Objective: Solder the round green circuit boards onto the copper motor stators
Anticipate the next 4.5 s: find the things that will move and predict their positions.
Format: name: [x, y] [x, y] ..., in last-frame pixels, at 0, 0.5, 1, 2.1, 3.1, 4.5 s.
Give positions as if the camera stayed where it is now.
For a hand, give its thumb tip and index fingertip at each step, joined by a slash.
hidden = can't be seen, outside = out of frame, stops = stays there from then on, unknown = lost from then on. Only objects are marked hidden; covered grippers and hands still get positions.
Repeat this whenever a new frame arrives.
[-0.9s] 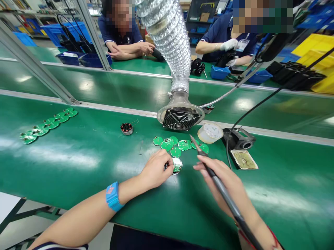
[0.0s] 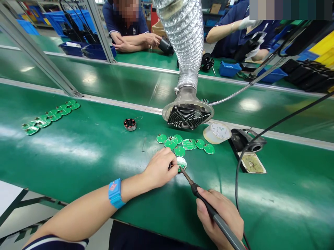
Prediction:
soldering iron: [211, 210] [214, 207] [190, 182] [198, 181] [221, 217] [230, 206]
right hand: [200, 196]/[192, 188] [202, 194]/[196, 183] [181, 173]/[177, 157] [188, 171]/[187, 160] [211, 211]/[205, 199] [217, 196]/[213, 185]

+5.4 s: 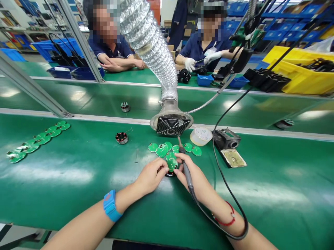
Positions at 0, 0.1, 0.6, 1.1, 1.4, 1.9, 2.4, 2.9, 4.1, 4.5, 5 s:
soldering iron: [186, 170] [187, 170] [190, 170] [192, 172] [188, 172] [189, 171] [191, 173] stops
round green circuit board: [172, 162] [172, 161] [171, 163] [170, 167] [170, 168] [176, 170] [177, 170] [174, 170] [175, 168] [178, 168] [174, 170]
left hand: [166, 167]/[165, 171] [165, 165]/[166, 165] [165, 163]/[169, 165] [174, 182]/[170, 161] [173, 181]/[172, 162] [170, 180]/[173, 166] [173, 181]/[174, 169] [168, 179]/[173, 167] [171, 177]/[173, 162] [170, 173]/[174, 168] [166, 171]/[169, 175]
right hand: [175, 169]/[172, 156] [176, 169]/[173, 156] [176, 168]/[176, 156] [174, 168]/[174, 157] [173, 168]/[172, 157] [178, 163]/[175, 158] [179, 165]/[175, 159] [183, 173]/[172, 169] [173, 173]/[178, 159] [177, 172]/[181, 159] [176, 175]/[178, 161]

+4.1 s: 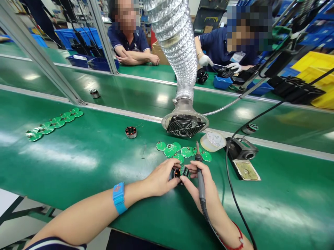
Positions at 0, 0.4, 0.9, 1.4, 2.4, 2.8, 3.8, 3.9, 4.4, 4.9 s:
soldering iron: [201, 181] [203, 179] [202, 181] [198, 182] [192, 186] [192, 184] [193, 180] stops
round green circuit board: [184, 172] [187, 172] [184, 173] [182, 174] [181, 179] [181, 179] [184, 175] stops
copper motor stator: [178, 174] [181, 178] [179, 181] [178, 183] [178, 180] stops
left hand: [178, 179]/[181, 164] [177, 175]/[182, 171] [174, 173]/[176, 176] [175, 175]/[176, 178] [175, 185]/[181, 173] [174, 183]/[182, 171] [177, 178]/[183, 167] [177, 179]/[182, 168] [175, 182]/[182, 174] [177, 173]/[175, 172]
right hand: [182, 175]/[188, 162] [186, 175]/[191, 163] [184, 178]/[188, 164] [183, 181]/[183, 167] [183, 184]/[176, 173] [183, 184]/[176, 173] [187, 177]/[182, 163] [187, 177]/[184, 163] [185, 180]/[182, 168] [181, 177]/[183, 162]

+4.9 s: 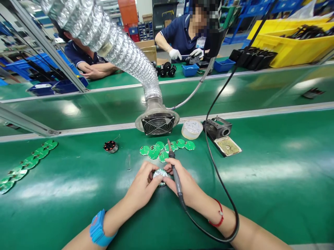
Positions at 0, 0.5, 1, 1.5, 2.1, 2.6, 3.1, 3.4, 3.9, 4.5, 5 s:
soldering iron: [175, 175] [175, 175] [169, 181] [170, 183] [188, 158] [193, 161] [190, 156] [184, 155] [189, 155] [183, 168] [183, 166]
round green circuit board: [160, 175] [160, 181] [158, 180] [157, 179] [145, 164] [87, 146] stops
copper motor stator: [161, 181] [160, 184] [159, 183] [159, 183] [146, 168] [90, 149] [93, 148] stops
copper motor stator: [111, 147] [111, 147] [111, 147] [111, 147] [111, 147] [111, 147] [117, 151] [139, 165] [147, 169] [158, 173] [157, 172]
round green circuit board: [190, 145] [190, 145] [190, 145] [190, 145] [190, 145] [190, 145] [190, 145] [189, 144] [187, 146] [180, 169] [178, 167]
left hand: [160, 174]/[160, 173] [160, 171]/[155, 174] [157, 181]/[155, 175] [155, 182]/[154, 178] [150, 170]/[146, 159] [93, 145]/[85, 142] [118, 155]/[118, 154] [136, 168]/[140, 164] [141, 174]/[149, 164] [151, 176]/[159, 168] [150, 171]/[150, 174]
right hand: [166, 176]/[164, 161] [164, 173]/[162, 162] [159, 189]/[155, 172] [160, 186]/[156, 178] [177, 163]/[177, 152] [182, 164]/[179, 154] [183, 153]/[178, 146] [180, 153]/[175, 144] [186, 154]/[180, 145] [186, 173]/[174, 162] [182, 171]/[173, 162]

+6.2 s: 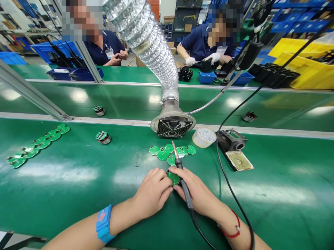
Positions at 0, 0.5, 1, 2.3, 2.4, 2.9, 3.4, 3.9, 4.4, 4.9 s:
soldering iron: [183, 181] [189, 180] [188, 180] [214, 189] [213, 189] [213, 189] [186, 181] [182, 179] [187, 181] [196, 183]
left hand: [169, 185]/[170, 189] [171, 176]/[172, 181] [171, 175]/[171, 181] [169, 172]/[169, 178] [170, 172]/[169, 178] [169, 172]/[169, 178] [168, 172]/[168, 177] [160, 171]/[162, 177] [168, 176]/[171, 180] [166, 176]/[167, 180]
right hand: [177, 185]/[168, 171] [179, 180]/[175, 167] [181, 175]/[175, 173] [201, 182]/[196, 182] [201, 182]/[196, 182] [202, 183]/[196, 182] [176, 180]/[171, 165] [175, 177]/[166, 162] [178, 178]/[173, 169] [187, 177]/[177, 167]

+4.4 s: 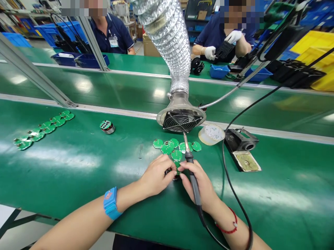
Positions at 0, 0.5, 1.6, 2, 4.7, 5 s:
soldering iron: [193, 177] [203, 180] [199, 211] [203, 208] hidden [185, 180]
copper motor stator: [202, 108] [202, 108] hidden hidden [148, 122] [146, 130]
left hand: [172, 170]/[174, 174] [170, 170]/[171, 174] [169, 168]/[169, 174] [169, 170]/[168, 174] [145, 127]/[150, 130] [156, 164]/[155, 161]
right hand: [183, 173]/[179, 164] [193, 173]/[184, 162] [190, 202]/[190, 200] [194, 198]/[192, 193] unknown

